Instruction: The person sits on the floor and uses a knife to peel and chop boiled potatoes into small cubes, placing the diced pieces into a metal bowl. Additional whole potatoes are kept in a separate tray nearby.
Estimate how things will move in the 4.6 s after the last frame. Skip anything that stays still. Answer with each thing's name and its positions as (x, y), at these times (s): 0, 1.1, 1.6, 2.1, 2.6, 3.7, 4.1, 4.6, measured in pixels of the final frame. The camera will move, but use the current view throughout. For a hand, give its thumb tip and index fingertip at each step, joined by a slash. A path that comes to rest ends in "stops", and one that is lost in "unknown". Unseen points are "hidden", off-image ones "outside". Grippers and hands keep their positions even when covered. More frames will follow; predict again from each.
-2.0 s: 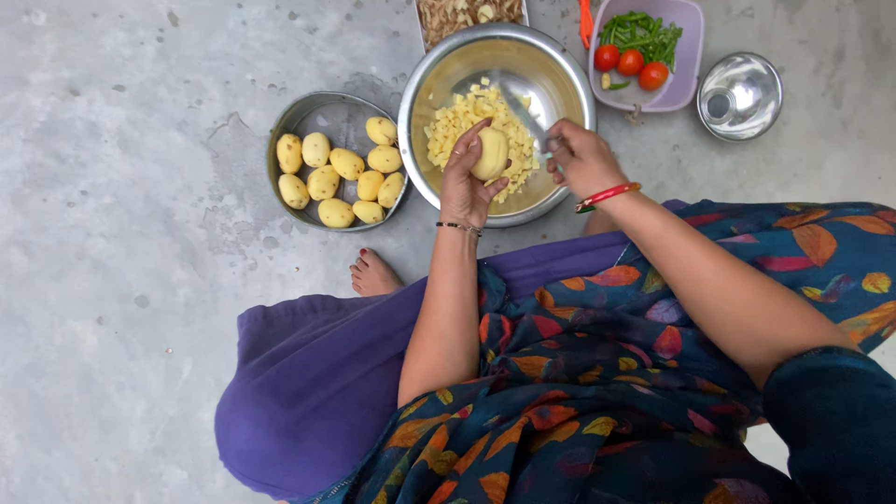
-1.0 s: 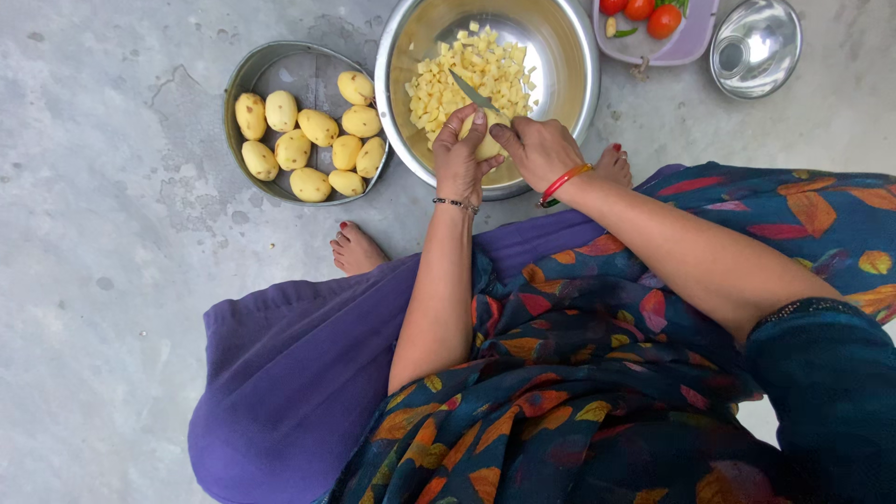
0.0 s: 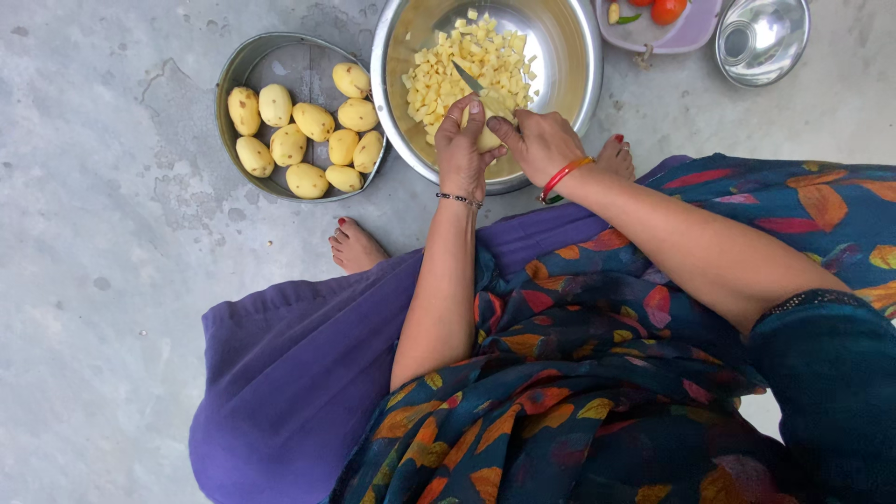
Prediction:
knife with teal handle: (486, 98) (496, 93) (489, 92) (481, 108) (495, 109) (480, 107) (491, 116) (495, 108)

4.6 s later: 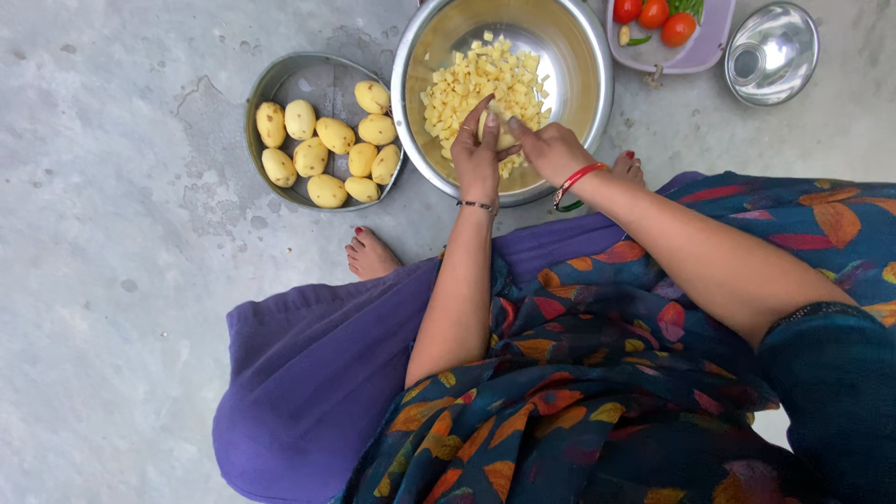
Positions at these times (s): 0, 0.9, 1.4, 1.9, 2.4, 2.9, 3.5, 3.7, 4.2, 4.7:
knife with teal handle: (505, 122) (495, 110) (500, 127) (501, 99) (498, 114) (487, 123) (497, 100) (497, 100) (496, 105) (490, 115)
left hand: (491, 114)/(492, 99) (489, 117)/(498, 107) (490, 117)/(497, 116) (485, 113)/(499, 111) (490, 117)/(502, 115) (489, 119)/(497, 125) stops
right hand: (511, 123)/(536, 164) (505, 135)/(537, 148) (502, 135)/(533, 169) (501, 141)/(547, 139) (506, 138)/(537, 146) (503, 137)/(524, 162) (500, 147)/(541, 134) (503, 145)/(543, 134) (507, 140)/(540, 144) (507, 137)/(534, 151)

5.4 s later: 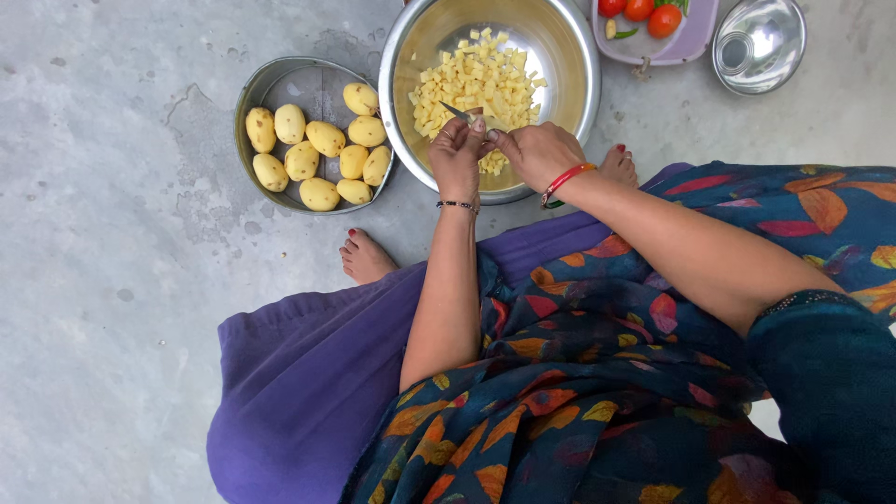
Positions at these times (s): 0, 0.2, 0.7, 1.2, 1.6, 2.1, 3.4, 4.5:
knife with teal handle: (473, 122) (500, 103) (485, 102) (479, 116) (493, 93) stops
peeled potato: (483, 129) (479, 115) (499, 128) stops
left hand: (480, 120)/(481, 120) (469, 120)/(467, 110) (486, 134)/(489, 121) (486, 132)/(491, 120) (487, 124)/(488, 117) (490, 127)/(490, 113) (492, 126)/(492, 116) (496, 133)/(498, 119)
right hand: (494, 134)/(513, 158) (509, 112)/(529, 140) (501, 131)/(521, 133) (499, 131)/(521, 139) (506, 115)/(525, 127) (498, 125)/(526, 130) stops

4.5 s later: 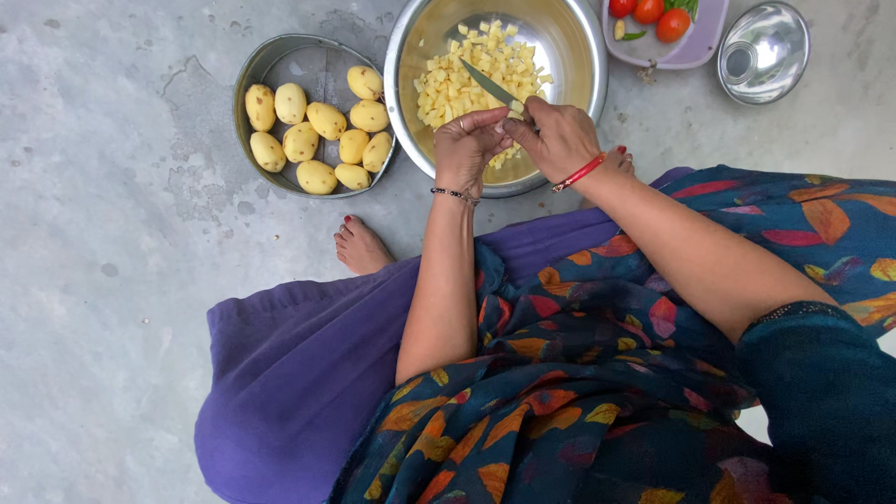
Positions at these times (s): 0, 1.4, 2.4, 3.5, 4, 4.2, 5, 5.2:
knife with teal handle: (498, 92) (495, 84) (505, 98) (495, 99) (494, 100) (495, 106) (490, 101) (500, 49)
left hand: (500, 128)/(503, 114) (484, 123)/(474, 108) (488, 116)/(493, 113) (495, 119)/(499, 120) (501, 125)/(504, 121) (502, 125)/(504, 119) (447, 152)/(443, 147) (446, 158)/(439, 150)
right hand: (505, 121)/(532, 129) (504, 126)/(516, 114) (515, 94)/(525, 138) (508, 103)/(524, 143) (507, 113)/(517, 137) (507, 116)/(519, 136) (500, 114)/(493, 110) (511, 78)/(498, 74)

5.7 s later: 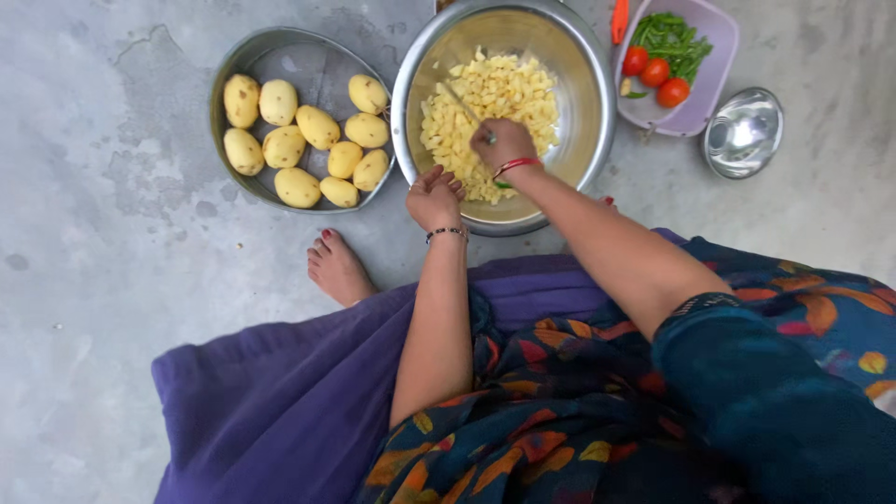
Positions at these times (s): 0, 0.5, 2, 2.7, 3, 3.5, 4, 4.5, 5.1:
knife with teal handle: (469, 113) (468, 131) (511, 128) (498, 142) (545, 110) (559, 161) (529, 92) (416, 145) (309, 178)
peeled potato with dark spots: (297, 188) (297, 188) (297, 188) (297, 188) (297, 188) (297, 188) (297, 188) (297, 188) (314, 157)
left hand: (440, 184)/(439, 167) (453, 168)/(451, 156) (502, 156)/(504, 149) (500, 160)/(500, 151) (478, 159)/(477, 143) (438, 170)/(422, 163) (448, 154)/(443, 153) (464, 149)/(452, 150) (453, 143)/(453, 146)
right hand: (473, 146)/(477, 139) (481, 157)/(485, 141) (515, 145)/(530, 168) (508, 156)/(526, 167) (549, 129)/(562, 133) (542, 147)/(555, 129) (520, 113)/(531, 113) (377, 130)/(369, 110) (329, 166)/(308, 161)

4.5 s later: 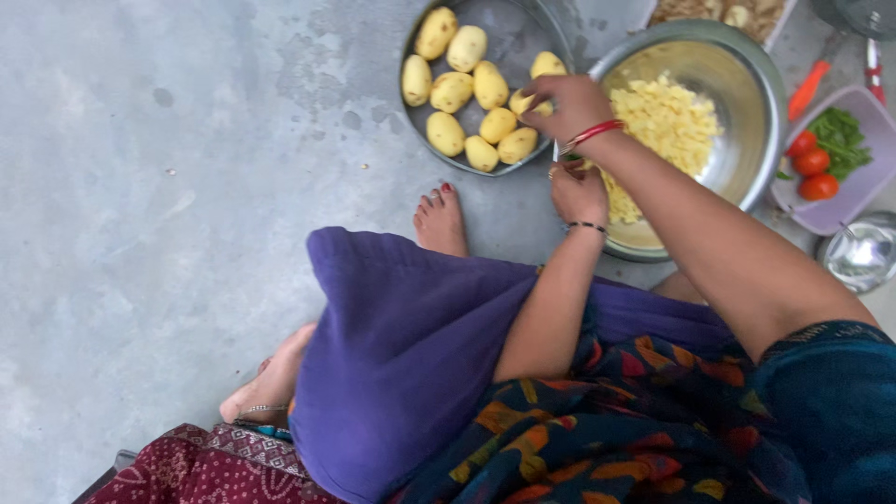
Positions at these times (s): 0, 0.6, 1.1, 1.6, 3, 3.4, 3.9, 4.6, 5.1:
knife with teal handle: (556, 147) (423, 142) (598, 107) (765, 232) (648, 216) (664, 250) (738, 223) (679, 273) (686, 278)
peeled potato with dark spots: (445, 133) (447, 126) (617, 141) (630, 213) (690, 262) (696, 252) (735, 286) (715, 263) (741, 272)
left hand: (588, 167)/(574, 164) (581, 157)/(575, 161) (552, 145)/(572, 139) (603, 175)/(640, 174) (646, 177)/(678, 215) (649, 174)/(679, 201) (679, 194)/(725, 227) (681, 176)/(687, 169) (689, 187)/(733, 212)
right hand: (525, 120)/(524, 99) (447, 137)/(430, 125) (583, 174)/(601, 108) (764, 257)/(762, 247) (645, 268)/(650, 257) (648, 261)/(649, 270) (660, 303)/(723, 258) (666, 273)/(665, 264) (668, 283)/(687, 266)

